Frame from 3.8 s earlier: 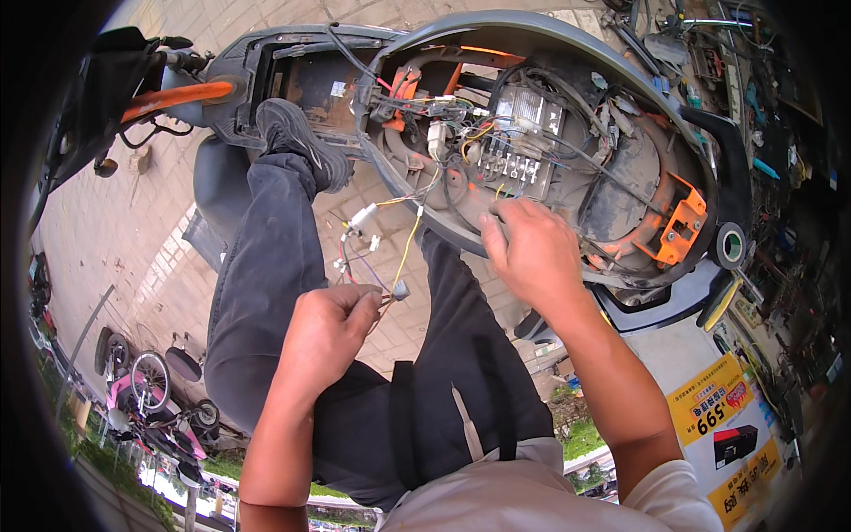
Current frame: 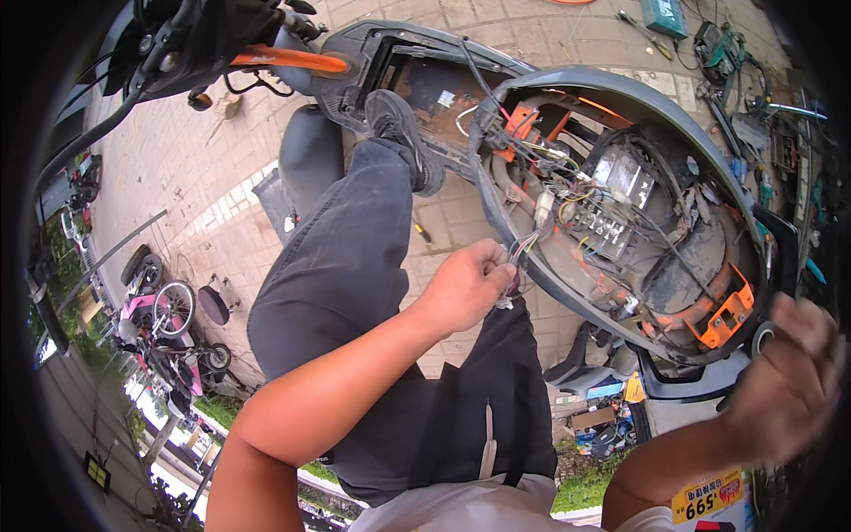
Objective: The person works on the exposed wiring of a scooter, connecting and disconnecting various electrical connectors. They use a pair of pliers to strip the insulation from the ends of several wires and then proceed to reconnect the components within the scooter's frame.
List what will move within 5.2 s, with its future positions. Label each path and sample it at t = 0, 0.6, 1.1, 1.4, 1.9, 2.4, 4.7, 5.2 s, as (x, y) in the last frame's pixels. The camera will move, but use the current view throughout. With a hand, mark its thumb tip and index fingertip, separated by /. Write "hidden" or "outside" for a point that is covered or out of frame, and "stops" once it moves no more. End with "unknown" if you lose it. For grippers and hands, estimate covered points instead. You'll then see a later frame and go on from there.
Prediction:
multicolored wire harness with white plugs: (519, 255) (531, 275) (511, 276) (509, 279) (497, 278) (501, 273) (497, 267) (512, 273)
left hand: (503, 275)/(496, 280) (520, 299)/(508, 298) (496, 300)/(485, 296) (493, 300)/(484, 295) (479, 297)/(467, 298) (488, 298)/(475, 297) (490, 289)/(481, 288) (488, 289)/(478, 289)
right hand: (772, 307)/(754, 266) (559, 267)/(563, 255) (565, 245)/(565, 220) (580, 210)/(589, 203) (573, 212)/(577, 204) (540, 251)/(541, 234) unknown

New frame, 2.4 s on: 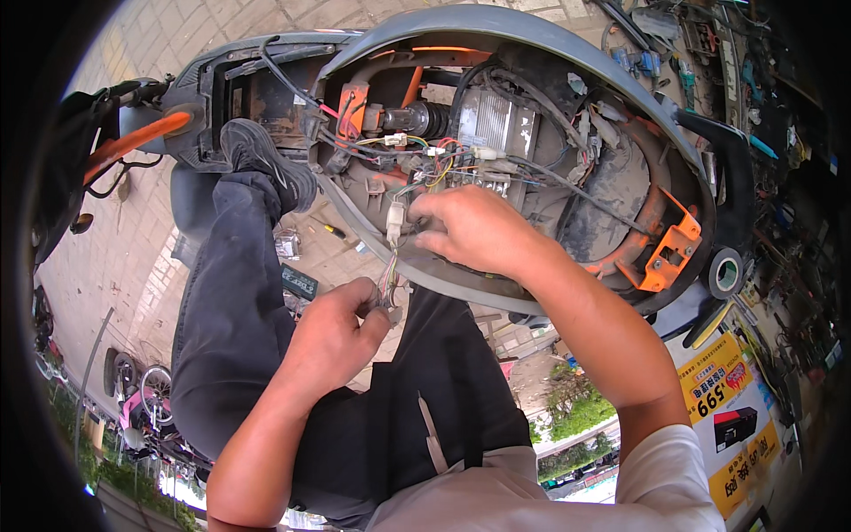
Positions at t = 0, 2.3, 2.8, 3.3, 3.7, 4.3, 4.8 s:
multicolored wire harness with white plugs: (387, 282) (378, 280) (398, 279) (387, 282) (421, 265) (420, 265) (408, 261)
left hand: (380, 316)/(367, 319) (378, 307)/(369, 309) (377, 306)/(367, 309) (385, 311)/(376, 308) (413, 314)/(408, 303) (412, 304)/(399, 299) (400, 296)/(389, 281)

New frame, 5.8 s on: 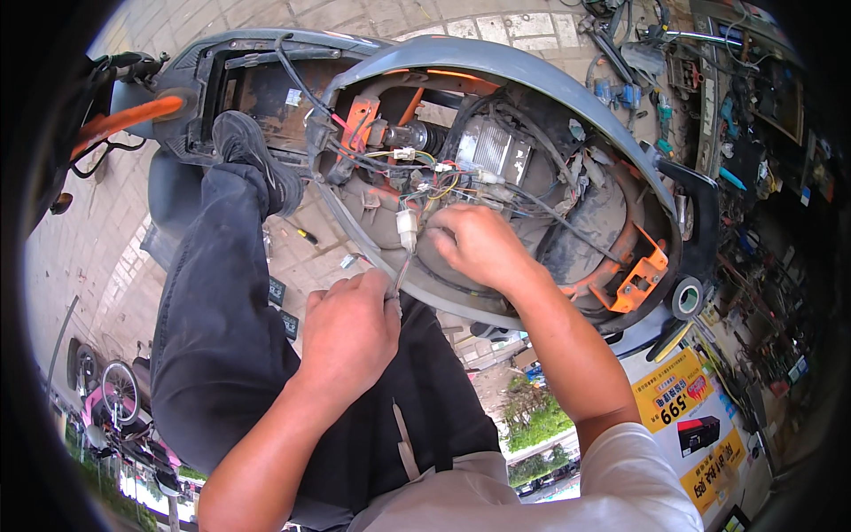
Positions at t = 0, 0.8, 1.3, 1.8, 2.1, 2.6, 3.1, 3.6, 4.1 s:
right hand: (437, 238)/(439, 230) (439, 235)/(442, 231) (439, 235)/(444, 230) (440, 233)/(444, 228) (422, 226)/(429, 224) (414, 250)/(406, 236) (413, 260)/(410, 237) stops

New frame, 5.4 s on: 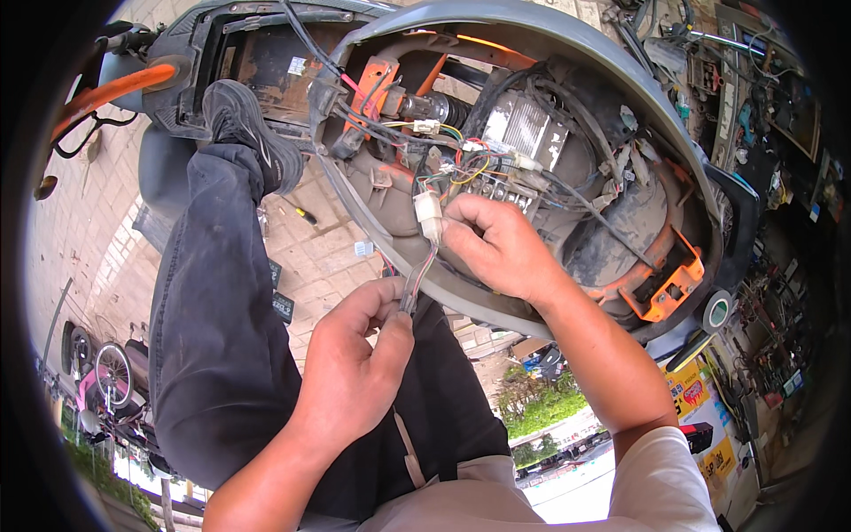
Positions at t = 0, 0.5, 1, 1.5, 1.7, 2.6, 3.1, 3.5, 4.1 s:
multicolored wire harness with white plugs: (412, 290) (401, 272) (388, 263) (389, 253) (387, 249) (392, 266) (380, 272) (375, 257) (393, 241)
left hand: (402, 319)/(409, 299) (398, 295)/(393, 290) (386, 281)/(387, 287) (391, 271)/(389, 271) (388, 266)/(387, 269) (384, 271)/(390, 272) (381, 291)/(383, 271) (390, 286)/(391, 274) (399, 261)/(402, 258)
right hand: (445, 230)/(450, 232) (623, 272)/(630, 247) (691, 96)/(683, 85) (627, 87)/(633, 57) (623, 86)/(628, 59) (626, 98)/(641, 69) (624, 99)/(642, 64) (627, 99)/(643, 65) (602, 119)/(627, 79)

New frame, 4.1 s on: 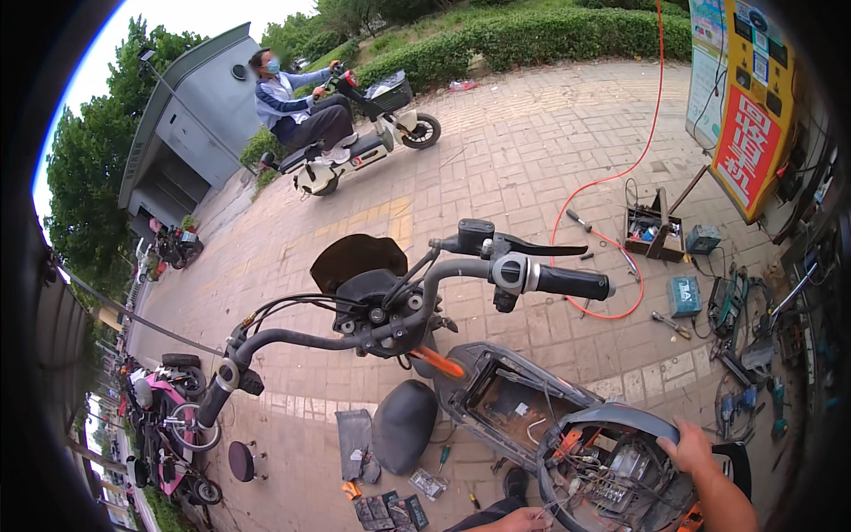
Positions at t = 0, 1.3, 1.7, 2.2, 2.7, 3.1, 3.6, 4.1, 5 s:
multicolored wire harness with white plugs: (548, 512) (541, 520) (537, 524) (543, 523) (555, 526) (554, 522) (559, 526) outside (615, 516)
left hand: (547, 522)/(548, 523) (534, 507)/(539, 514) (536, 507)/(535, 508) (548, 525)/(545, 521) (551, 522)/(554, 530) (552, 527)/(551, 527) outside/(556, 526) outside (593, 499)/(597, 494)
right hand: (659, 444)/(678, 418) (664, 428)/(682, 407) (667, 423)/(683, 405) (669, 424)/(685, 406) (677, 417)/(689, 403) (686, 410)/(690, 406) (575, 528)/(580, 525) outside (623, 519)/(622, 521)

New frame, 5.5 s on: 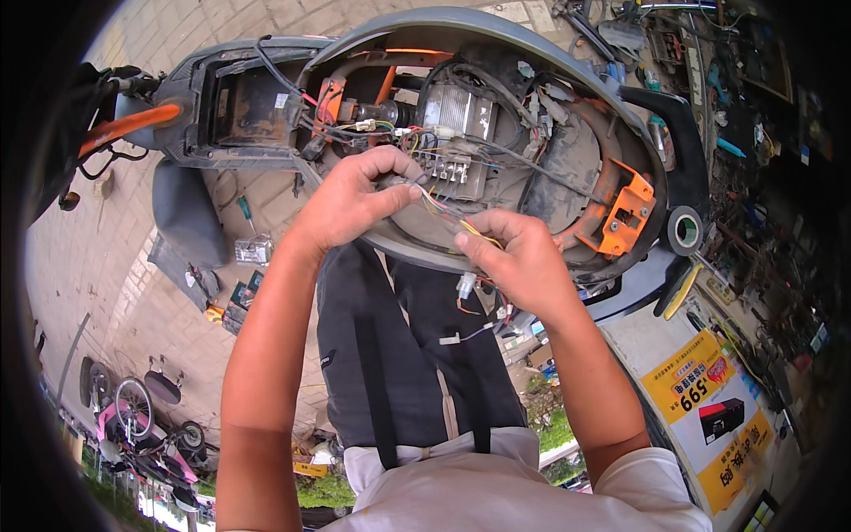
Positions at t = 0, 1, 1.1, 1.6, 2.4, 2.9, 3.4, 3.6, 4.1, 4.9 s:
multicolored wire harness with white plugs: (459, 223) hidden hidden (428, 276) stops
small white connector with thin wires: (536, 137) (536, 137) (536, 137) (527, 140) (489, 145) (491, 142) (488, 144) (486, 146) (487, 149) (481, 140)
left hand: (414, 196)/(416, 184) (223, 81)/(209, 61) (244, 84)/(278, 65) (420, 134)/(436, 134) (492, 130)/(494, 145) (487, 126)/(497, 142) (481, 118)/(497, 135) (482, 123)/(496, 138) (484, 126)/(494, 137) (485, 152)/(482, 132)
right hand: (462, 239)/(463, 238) (297, 57)/(304, 34) (316, 99)/(324, 68) (542, 129)/(554, 125) (487, 163)/(475, 174) (500, 157)/(482, 174) (484, 161)/(472, 173) (482, 164)/(472, 176) (496, 167)/(485, 174) (490, 163)/(492, 137)

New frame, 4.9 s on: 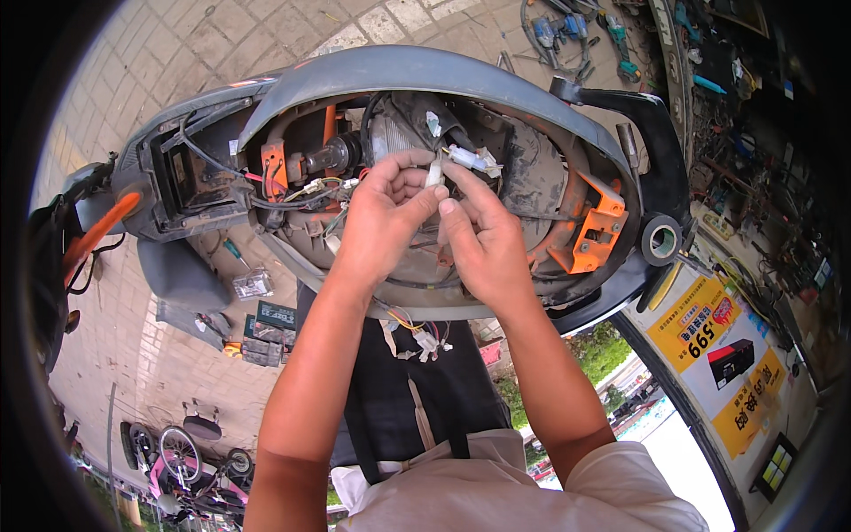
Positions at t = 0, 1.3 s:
small white connector with thin wires: (435, 173) (459, 187)
left hand: (440, 191)/(435, 165) (441, 164)/(441, 160)
right hand: (447, 206)/(445, 171) (448, 213)/(456, 206)

